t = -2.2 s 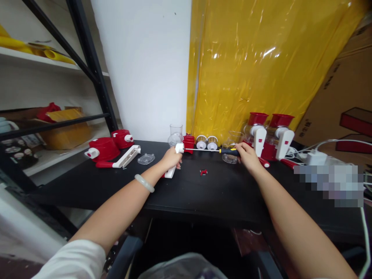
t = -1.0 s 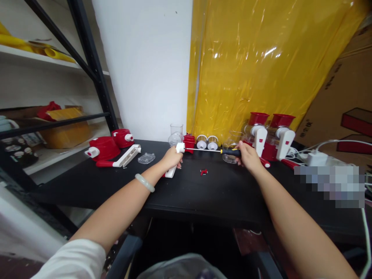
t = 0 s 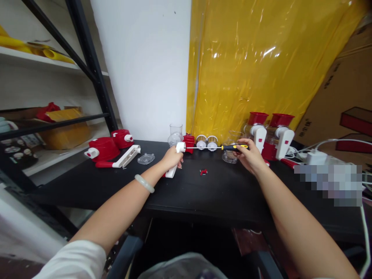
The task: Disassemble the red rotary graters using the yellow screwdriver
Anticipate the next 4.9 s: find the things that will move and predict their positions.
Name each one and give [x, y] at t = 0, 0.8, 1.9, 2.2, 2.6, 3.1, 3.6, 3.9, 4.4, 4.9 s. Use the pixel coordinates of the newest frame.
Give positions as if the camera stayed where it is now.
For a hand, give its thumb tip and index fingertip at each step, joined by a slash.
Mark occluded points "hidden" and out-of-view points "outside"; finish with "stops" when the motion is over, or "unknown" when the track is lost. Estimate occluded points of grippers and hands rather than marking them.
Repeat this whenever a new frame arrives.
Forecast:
right hand: [236, 145]/[240, 142] [244, 139]/[240, 144] [239, 141]/[239, 145] [240, 142]/[240, 143] [237, 146]/[241, 142] [237, 142]/[239, 144] [238, 142]/[241, 143] [239, 143]/[242, 142] stops

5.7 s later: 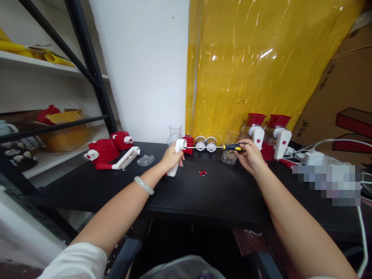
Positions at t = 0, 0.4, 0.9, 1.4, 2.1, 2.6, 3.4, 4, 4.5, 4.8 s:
yellow and black screwdriver: [224, 147] [224, 146] [225, 146] [227, 147] [229, 147] [222, 153] [215, 161] [230, 164] stops
white crank handle with red grip: [176, 158] [176, 158] [175, 158] [176, 156] [178, 158] [188, 166] [179, 161] [185, 159] stops
left hand: [182, 156]/[183, 147] [182, 156]/[183, 147] [182, 154]/[182, 146] [190, 153]/[185, 145] [191, 158]/[188, 148] [197, 171]/[201, 164] [186, 142]/[188, 153] [189, 150]/[193, 149] [196, 155]/[196, 150] [195, 154]/[194, 148]
right hand: [239, 145]/[242, 143] [239, 145]/[242, 143] [241, 145]/[244, 142] [242, 145]/[245, 143] [244, 144]/[247, 143] [232, 149]/[235, 148] [226, 168]/[223, 162] [197, 154]/[197, 160] stops

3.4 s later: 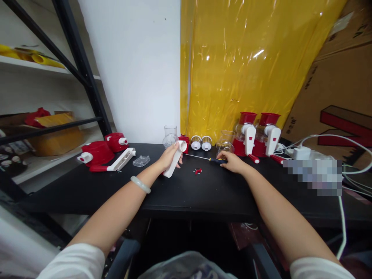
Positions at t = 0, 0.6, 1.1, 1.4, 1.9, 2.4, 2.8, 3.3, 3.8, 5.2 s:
yellow and black screwdriver: [210, 160] [224, 162] stops
white crank handle with red grip: [174, 160] [180, 158] [183, 158] [181, 156] [173, 150] [175, 163] [178, 166] [178, 165] [175, 165] [179, 166]
white crank cover strip: hidden hidden hidden hidden [187, 155] [196, 156] [195, 157] [193, 158] [193, 153] [178, 172]
left hand: [181, 142]/[183, 152] [184, 149]/[188, 149] [191, 155]/[191, 149] [190, 153]/[189, 147] [178, 143]/[180, 142] [187, 153]/[184, 152] [185, 163]/[186, 152] [186, 164]/[189, 158] [193, 161]/[193, 158] [177, 170]/[173, 161]
right hand: [221, 166]/[218, 160] [192, 153]/[192, 159] [191, 151]/[191, 158] [191, 151]/[191, 157] [198, 147]/[201, 155] [205, 145]/[207, 152] [203, 146]/[205, 153] [200, 147]/[203, 155] [201, 147]/[202, 154] [193, 161]/[193, 162]

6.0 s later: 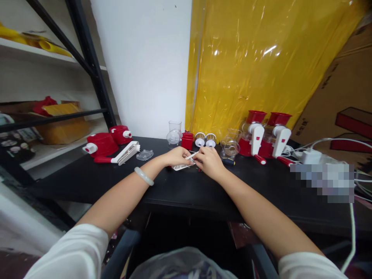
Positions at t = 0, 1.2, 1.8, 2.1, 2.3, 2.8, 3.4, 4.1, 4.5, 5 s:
left hand: [193, 165]/[193, 163] [192, 164]/[191, 164] [191, 162]/[190, 162] [191, 163]/[191, 162] [192, 163]/[191, 162] [194, 164]/[192, 163] [195, 165]/[196, 160] [197, 167]/[200, 158] [196, 168]/[200, 158] [196, 169]/[200, 162]
right hand: [194, 161]/[194, 159] [196, 162]/[195, 162] [202, 165]/[201, 165] [203, 166]/[200, 166] [201, 163]/[201, 164] [199, 158]/[199, 149] [198, 160]/[198, 153] [199, 162]/[199, 156] [199, 162]/[198, 158] [198, 163]/[198, 160]

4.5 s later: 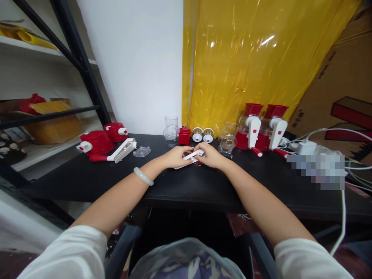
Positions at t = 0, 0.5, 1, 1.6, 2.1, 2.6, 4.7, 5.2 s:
white crank handle with red grip: [191, 155] [191, 157] [190, 157] [191, 157] [192, 150] [180, 137] [121, 150] [121, 151]
white crank cover strip: [181, 166] hidden hidden hidden hidden hidden [122, 156] [121, 158]
left hand: [193, 162]/[197, 153] [193, 164]/[198, 157] [193, 165]/[195, 161] [193, 166]/[195, 160] [194, 157]/[192, 156] [183, 141]/[180, 143] [135, 149]/[124, 145] [131, 154]/[123, 148]
right hand: [196, 157]/[195, 153] [196, 158]/[195, 155] [197, 160]/[196, 157] [197, 159]/[196, 155] [198, 153]/[196, 141] [198, 147]/[199, 135] [197, 150]/[195, 143] [196, 150]/[194, 143]

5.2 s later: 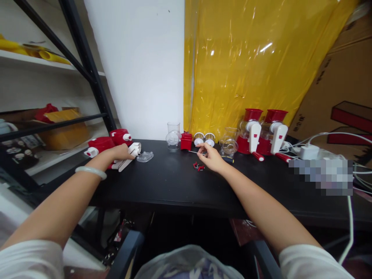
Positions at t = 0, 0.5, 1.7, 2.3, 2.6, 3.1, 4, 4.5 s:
clear plastic grater housing: [229, 143] [229, 143] [227, 132] [200, 151] [196, 147] [196, 148] [198, 144] [196, 146]
left hand: [135, 158]/[127, 153] [138, 152]/[127, 143] [190, 152]/[192, 139] [197, 158]/[192, 133] [195, 156]/[188, 133] [195, 157]/[188, 134] [194, 153]/[185, 131] [195, 155]/[191, 143]
right hand: [198, 154]/[196, 148] [199, 153]/[196, 146] [242, 126]/[234, 127] [214, 138]/[199, 146] [211, 139]/[203, 145] [211, 141]/[206, 141] [210, 148]/[209, 132] [210, 148]/[210, 131]

